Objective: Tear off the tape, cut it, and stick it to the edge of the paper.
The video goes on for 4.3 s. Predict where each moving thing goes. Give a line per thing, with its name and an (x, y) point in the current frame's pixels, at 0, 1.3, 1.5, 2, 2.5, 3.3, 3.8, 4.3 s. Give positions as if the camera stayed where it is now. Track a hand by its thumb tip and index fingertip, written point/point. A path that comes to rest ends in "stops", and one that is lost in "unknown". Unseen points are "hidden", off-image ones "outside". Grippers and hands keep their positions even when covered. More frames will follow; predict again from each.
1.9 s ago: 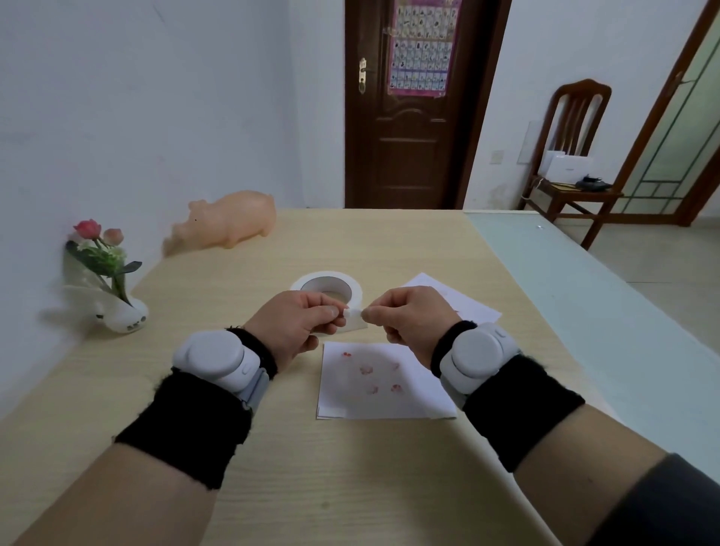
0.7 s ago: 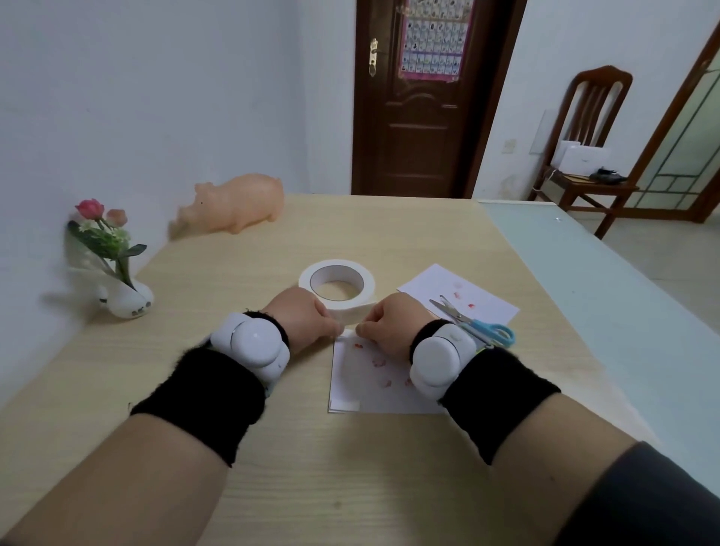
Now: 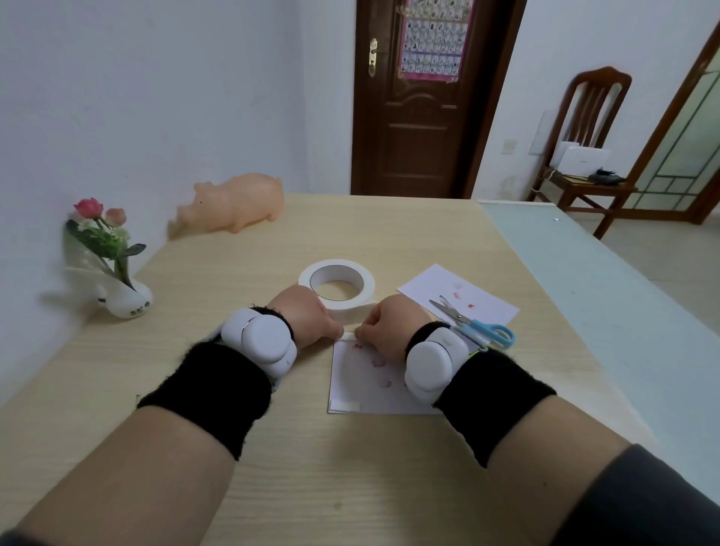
left hand: (341, 330)/(329, 334) (323, 328)/(325, 336) (334, 327)/(346, 321) (342, 337)/(357, 322) (345, 340)/(352, 322) (344, 342)/(352, 323) (344, 346)/(350, 327) (348, 346)/(351, 331)
right hand: (363, 329)/(365, 341) (389, 322)/(374, 325) (395, 319)/(376, 318) (372, 345)/(357, 325) (363, 344)/(349, 315) (365, 347)/(352, 319) (362, 347)/(349, 319) (367, 348)/(359, 313)

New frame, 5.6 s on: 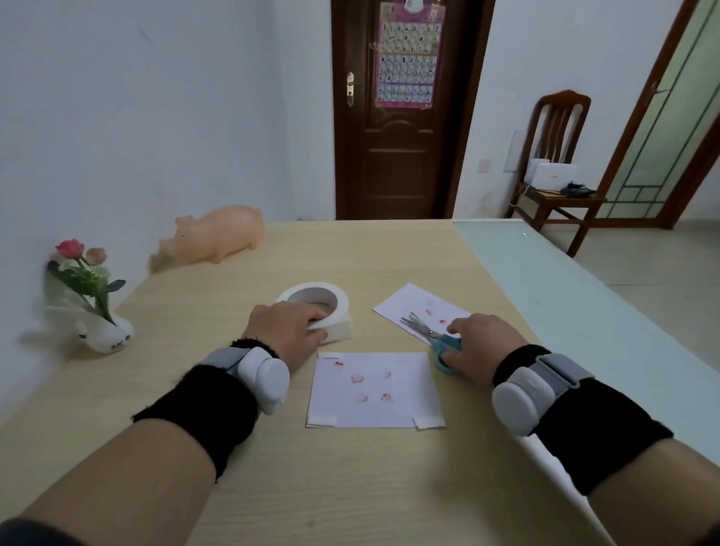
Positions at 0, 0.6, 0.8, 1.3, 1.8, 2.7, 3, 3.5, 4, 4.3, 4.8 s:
white tape roll: (315, 307) (329, 278) (347, 294) (350, 307) (343, 304) (341, 312) (340, 311) (339, 308) (333, 301) (327, 296) (319, 304)
blue-handled scissors: (434, 337) (428, 315) (430, 288) (401, 294) (405, 295) (393, 332) (391, 330) (392, 327) (393, 327) (395, 329) (411, 325)
small white tape strip: hidden hidden hidden hidden hidden hidden hidden hidden (365, 278) (364, 284) (390, 278)
left hand: (325, 321)/(327, 314) (333, 287)/(328, 285) (352, 307)/(348, 296) (361, 327)/(360, 307) (351, 312)/(360, 288) (347, 311)/(361, 291) (346, 311)/(360, 290) (342, 307)/(353, 285) (340, 301)/(352, 283) (338, 302)/(350, 285) (342, 314)/(347, 297)
right hand: (441, 348)/(450, 329) (427, 331)/(434, 315) (400, 301)/(417, 302) (376, 311)/(377, 317) (375, 307)/(378, 304) (371, 355)/(380, 366) (366, 348)/(379, 362) (366, 344)/(400, 367) (366, 344)/(403, 355) (367, 349)/(405, 357) (383, 340)/(415, 356)

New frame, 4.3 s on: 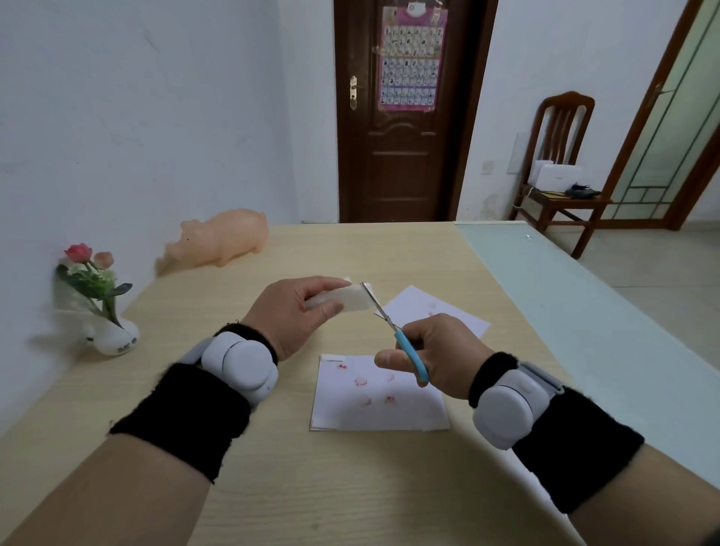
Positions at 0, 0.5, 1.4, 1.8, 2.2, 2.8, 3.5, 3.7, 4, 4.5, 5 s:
white tape roll: (331, 299) (323, 307) stops
blue-handled scissors: (398, 332) (415, 328) (414, 335) (403, 336) (394, 348) (396, 351) (435, 329) (437, 333) (454, 331) (453, 334) (450, 345)
small white tape strip: (368, 287) (394, 281) (395, 290) (378, 298) (364, 322) (369, 335) (352, 311) (351, 311) (351, 316) (361, 323) (359, 321)
left hand: (342, 304)/(354, 288) (345, 317)/(351, 300) (335, 327)/(356, 300) (324, 286)/(334, 284) (357, 315)/(361, 312) (358, 330)/(362, 332) (336, 311)/(346, 314) (331, 316)/(342, 312) (325, 327)/(340, 318) (335, 338)/(353, 326) (331, 339)/(352, 325)
right hand: (370, 352)/(408, 360) (387, 343)/(419, 358) (387, 352)/(416, 366) (379, 368)/(412, 344) (379, 377)/(388, 333) (385, 372)/(387, 321) (415, 365)/(460, 349) (416, 364)/(464, 356) (429, 367)/(472, 353) (451, 347)/(471, 334) (456, 361)/(473, 352)

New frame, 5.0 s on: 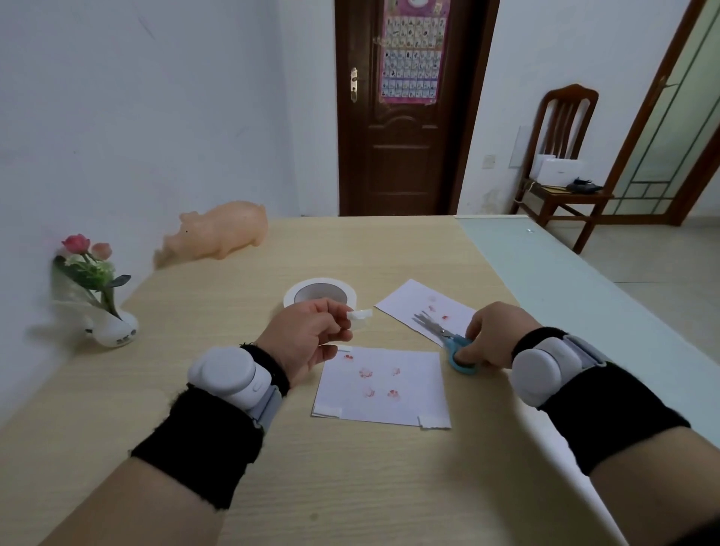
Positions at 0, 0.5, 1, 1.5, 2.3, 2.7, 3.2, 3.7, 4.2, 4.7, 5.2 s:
blue-handled scissors: (450, 339) (423, 318) stops
small white tape strip: (359, 314) (376, 323) (380, 325) (401, 308) (395, 339) (395, 349) (391, 352) stops
left hand: (331, 331)/(353, 318) (343, 340)/(367, 328) (346, 339)/(373, 328) (359, 327)/(385, 312) (365, 384)/(362, 379) (367, 387)/(367, 379) (366, 380)/(375, 376) (365, 381)/(377, 373) (371, 374)/(387, 339) (376, 372)/(391, 346) (377, 372)/(393, 344)
right hand: (456, 354)/(474, 346) (397, 314)/(402, 327) (388, 321)/(401, 331) (415, 309)/(426, 320) (408, 337)/(411, 342) (410, 346)/(413, 350) (405, 348)/(406, 355) (406, 347)/(409, 353) (409, 349)/(412, 357) (412, 351)/(410, 359) (417, 380)/(395, 337)

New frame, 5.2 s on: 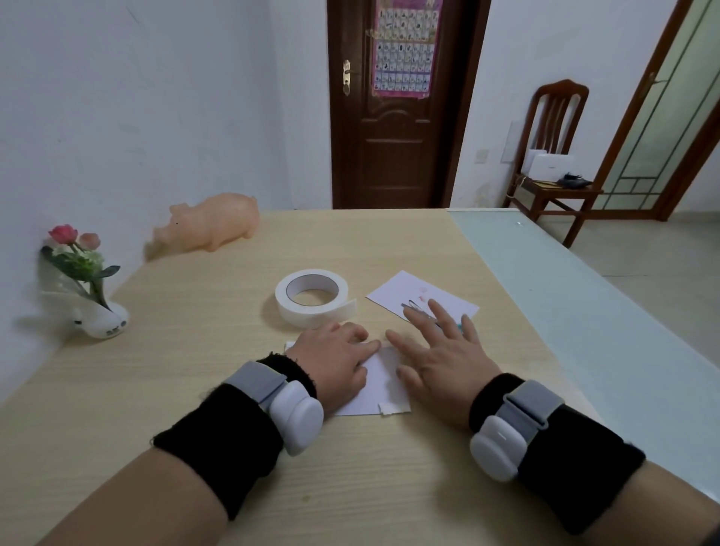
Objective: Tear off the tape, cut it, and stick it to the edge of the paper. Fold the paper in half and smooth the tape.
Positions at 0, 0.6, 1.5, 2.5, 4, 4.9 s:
white paper with red prints and taped corners: (371, 382) (371, 382) (371, 381) (365, 383) (353, 400) (360, 393)
small white tape strip: (386, 344) (385, 345) (383, 344) (384, 344) (374, 339) (373, 319)
left hand: (367, 361)/(383, 333) (366, 362)/(381, 334) (367, 363)/(380, 336) (369, 372)/(356, 337) (374, 335)/(370, 344) (376, 323)/(370, 334)
right hand: (406, 367)/(385, 326) (394, 365)/(388, 331) (401, 368)/(384, 331) (388, 373)/(393, 333) (372, 331)/(383, 339) (378, 318)/(387, 331)

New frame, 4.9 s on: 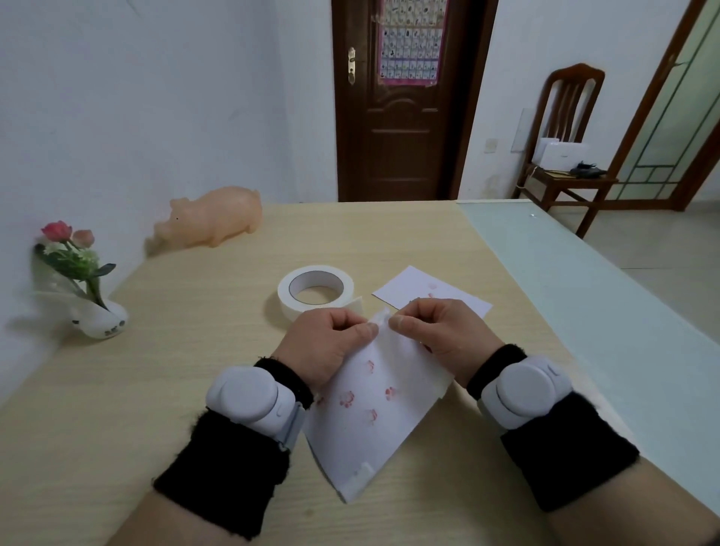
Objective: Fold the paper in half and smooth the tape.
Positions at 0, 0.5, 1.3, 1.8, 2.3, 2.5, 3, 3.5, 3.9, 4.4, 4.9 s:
white paper with red prints and taped corners: (367, 400) (366, 396) (396, 398) (406, 398) stops
small white tape strip: (380, 320) (374, 317) (352, 332) (362, 331) (366, 336) stops
left hand: (383, 323)/(377, 335) (374, 324)/(371, 332) (346, 316)/(341, 322) (360, 321)/(355, 324) (362, 327)/(362, 331) (364, 328)/(364, 332) (365, 328)/(365, 334) stops
right hand: (386, 318)/(395, 332) (389, 315)/(399, 330) (393, 319)/(392, 301) (368, 329)/(365, 336) (371, 337)/(367, 343) (373, 336)/(369, 345) (374, 336)/(368, 345) (373, 337)/(367, 343) (370, 340)/(369, 342) stops

